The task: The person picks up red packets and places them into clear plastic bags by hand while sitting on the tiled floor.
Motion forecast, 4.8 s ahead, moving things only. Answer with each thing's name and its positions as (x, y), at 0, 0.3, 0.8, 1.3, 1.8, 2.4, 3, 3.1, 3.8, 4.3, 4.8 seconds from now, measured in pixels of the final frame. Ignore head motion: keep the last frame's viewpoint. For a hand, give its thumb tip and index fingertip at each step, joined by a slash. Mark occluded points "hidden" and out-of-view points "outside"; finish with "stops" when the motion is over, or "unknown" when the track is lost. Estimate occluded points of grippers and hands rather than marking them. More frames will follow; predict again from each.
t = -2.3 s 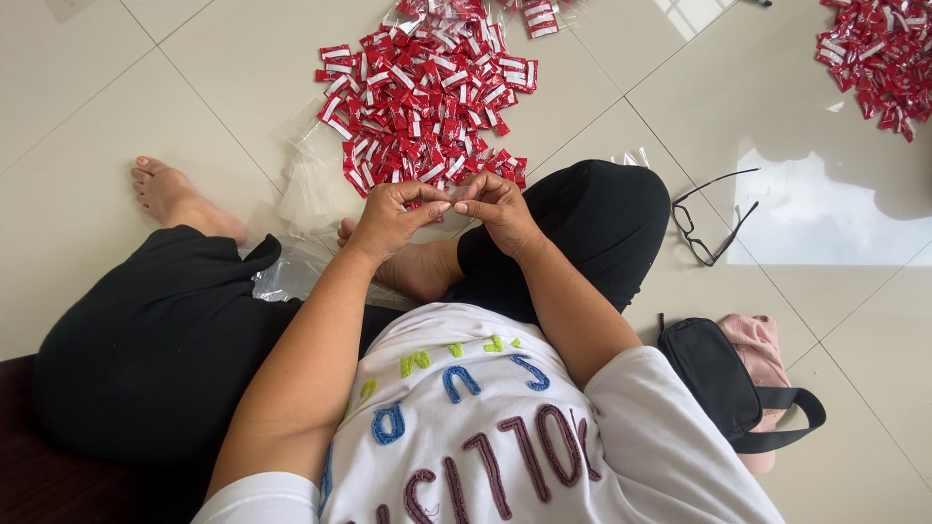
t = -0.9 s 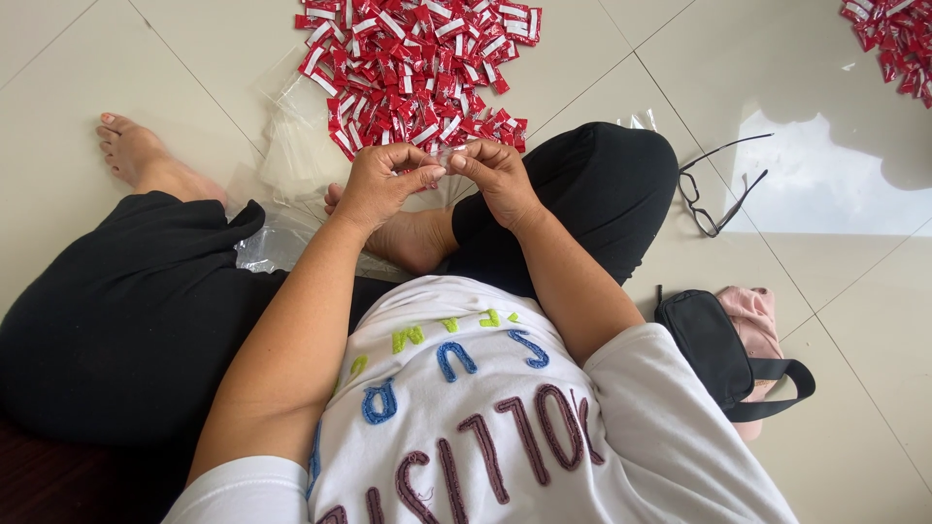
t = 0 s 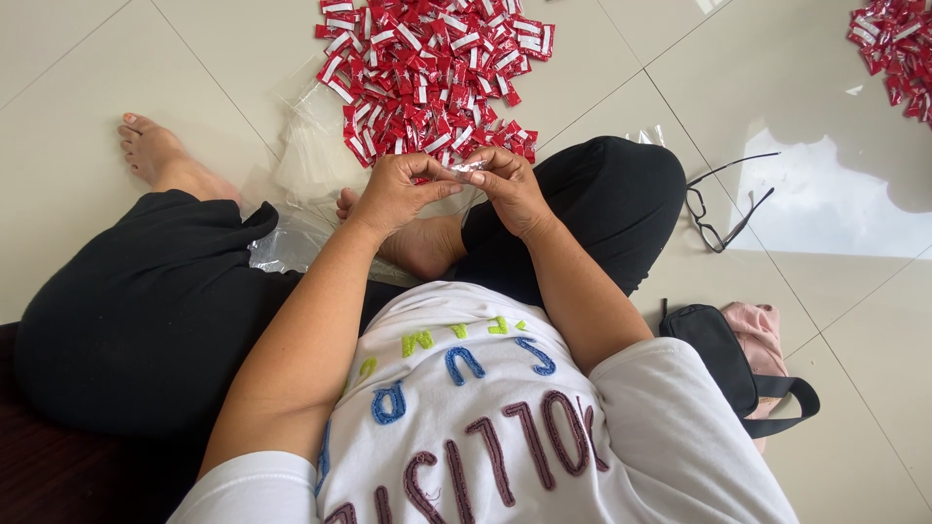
small clear plastic bag: (462, 176) (460, 185) (456, 196) (456, 196) (457, 180) (456, 178) (456, 162) (456, 167) (460, 162) (457, 157) (451, 159)
left hand: (459, 193)/(454, 179) (461, 194)/(454, 182) (458, 189)/(459, 173) (457, 183)/(458, 180) (452, 177)/(449, 168) (452, 192)/(450, 180) (452, 180)/(446, 171) (453, 181)/(448, 172) (452, 189)/(450, 166) (448, 178)/(443, 161) (446, 180)/(442, 149)

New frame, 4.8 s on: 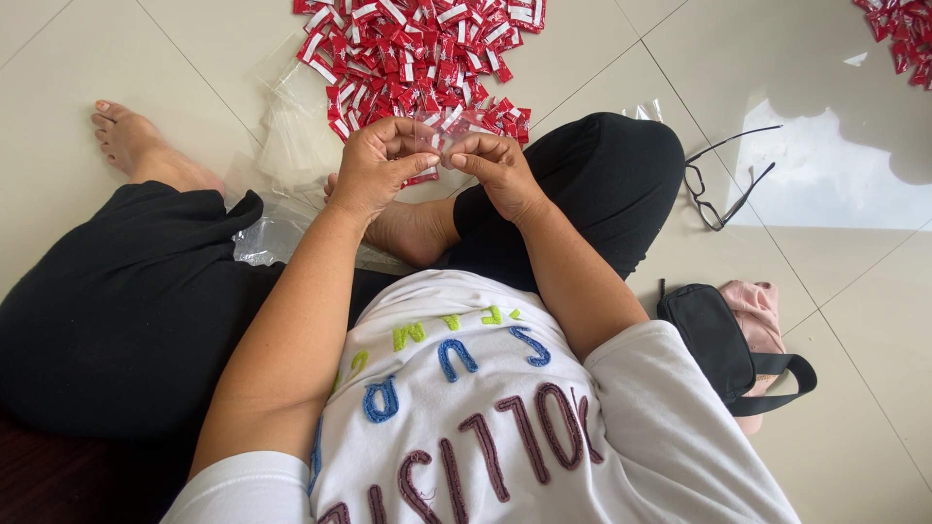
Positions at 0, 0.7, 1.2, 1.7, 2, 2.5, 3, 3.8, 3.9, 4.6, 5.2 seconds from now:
small clear plastic bag: (441, 141) (443, 149) (444, 150) (447, 152) (448, 157) (444, 160) (439, 162) (439, 140) (439, 133) (440, 144) (443, 147)
left hand: (436, 164)/(431, 131) (449, 175)/(427, 138) (442, 173)/(435, 138) (441, 174)/(443, 148) (448, 166)/(443, 145) (442, 160)/(436, 146) (439, 159)/(425, 150) (438, 163)/(432, 130) (440, 162)/(429, 125) (431, 162)/(431, 123) (432, 166)/(435, 134)
right hand: (451, 157)/(449, 154) (461, 148)/(454, 150) (454, 153)/(461, 150) (452, 161)/(465, 157) (447, 166)/(457, 159) (447, 165)/(452, 158) (445, 178)/(449, 156) (456, 152)/(458, 150) (460, 147)/(458, 148) (455, 158)/(464, 154) (452, 162)/(464, 155)

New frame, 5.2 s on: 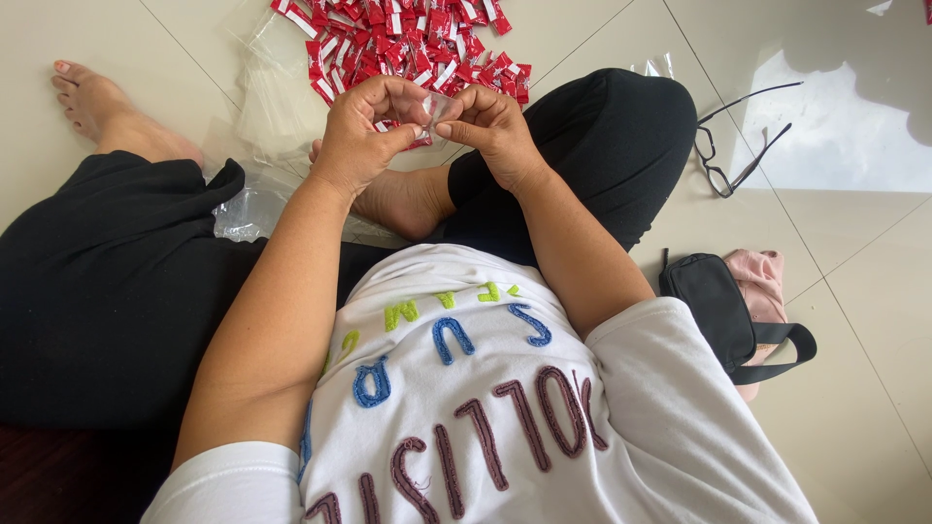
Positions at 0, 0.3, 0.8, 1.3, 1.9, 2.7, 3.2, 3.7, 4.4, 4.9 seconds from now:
small clear plastic bag: (430, 114) (428, 115) (432, 126) (434, 124) (435, 116) (420, 128) (411, 125) (412, 105) (417, 114) (419, 107)
left hand: (419, 135)/(420, 99) (427, 116)/(426, 94) (432, 133)/(416, 122) (433, 134)/(425, 125) (433, 129)/(428, 105) (418, 99)/(417, 105) (397, 87)/(400, 126) (408, 126)/(408, 81) (425, 135)/(415, 122) (413, 128)/(416, 94)
right hand: (440, 130)/(453, 121) (440, 131)/(449, 122) (438, 145)/(442, 122) (441, 130)/(445, 128) (444, 120)/(446, 123) (463, 87)/(445, 121) (433, 129)/(437, 124) (449, 103)/(453, 92) (438, 127)/(441, 81) (445, 110)/(453, 91)

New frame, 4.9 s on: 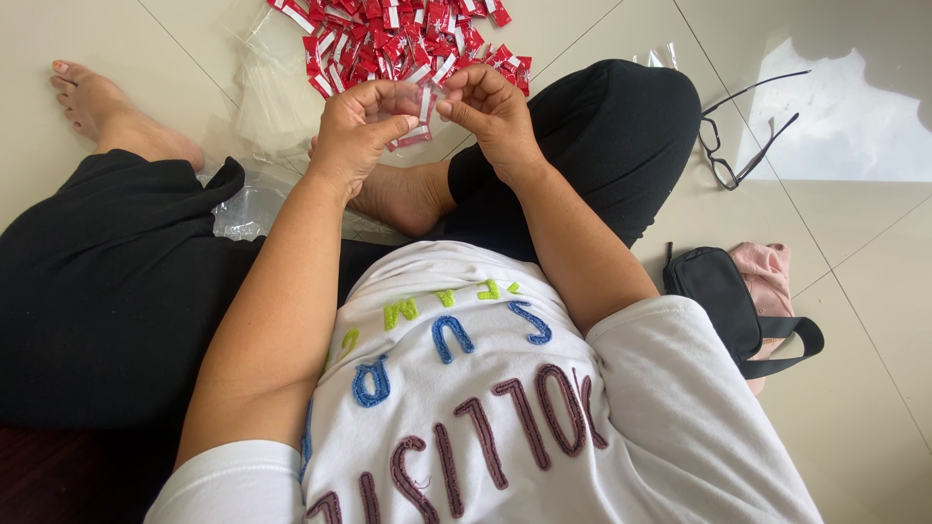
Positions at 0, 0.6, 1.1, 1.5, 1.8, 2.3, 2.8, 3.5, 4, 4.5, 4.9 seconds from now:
small clear plastic bag: (418, 105) (417, 107) (417, 103) (410, 117) (400, 123) (404, 108) (409, 107) (407, 107) (413, 124) (395, 124) (389, 126)
left hand: (412, 125)/(414, 91) (404, 118)/(388, 73) (407, 106)/(394, 86) (382, 83)/(413, 100) (380, 82)/(403, 95) (360, 71)/(381, 104) (383, 83)/(389, 70) (383, 87)/(384, 69) (422, 171)/(417, 80) (400, 146)/(391, 106) (394, 149)/(385, 112)
right hand: (444, 107)/(451, 88) (451, 98)/(451, 89) (453, 93)/(451, 76) (434, 122)/(445, 105) (422, 145)/(425, 137) (440, 106)/(448, 97) (437, 108)/(434, 100) (435, 111)/(429, 95) (421, 139)/(418, 113) (443, 94)/(445, 86) (478, 90)/(477, 78)

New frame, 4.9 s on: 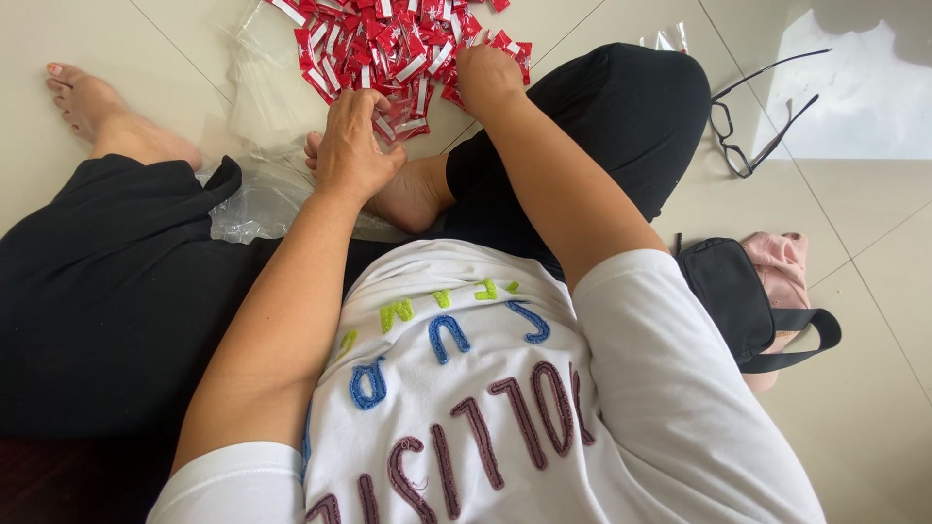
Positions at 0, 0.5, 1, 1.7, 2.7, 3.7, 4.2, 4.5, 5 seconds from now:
red packet with white stripe: hidden hidden (432, 92) (427, 103) (415, 93) (404, 102) (366, 80) (368, 82) (359, 83)
left hand: (394, 147)/(383, 110) (391, 135)/(374, 94) (394, 142)/(381, 94) (392, 143)/(387, 100) (395, 110)/(391, 93) (402, 112)/(404, 93) (367, 91)/(362, 73) (367, 93)/(363, 75) (359, 94)/(358, 78)
right hand: (479, 83)/(478, 70) (473, 71)/(468, 67) (445, 94)/(443, 81) (436, 101)/(438, 93) (429, 90)/(442, 53) (420, 105)/(429, 103) (450, 53)/(452, 61) (457, 97)/(463, 87) (456, 78)/(457, 81)

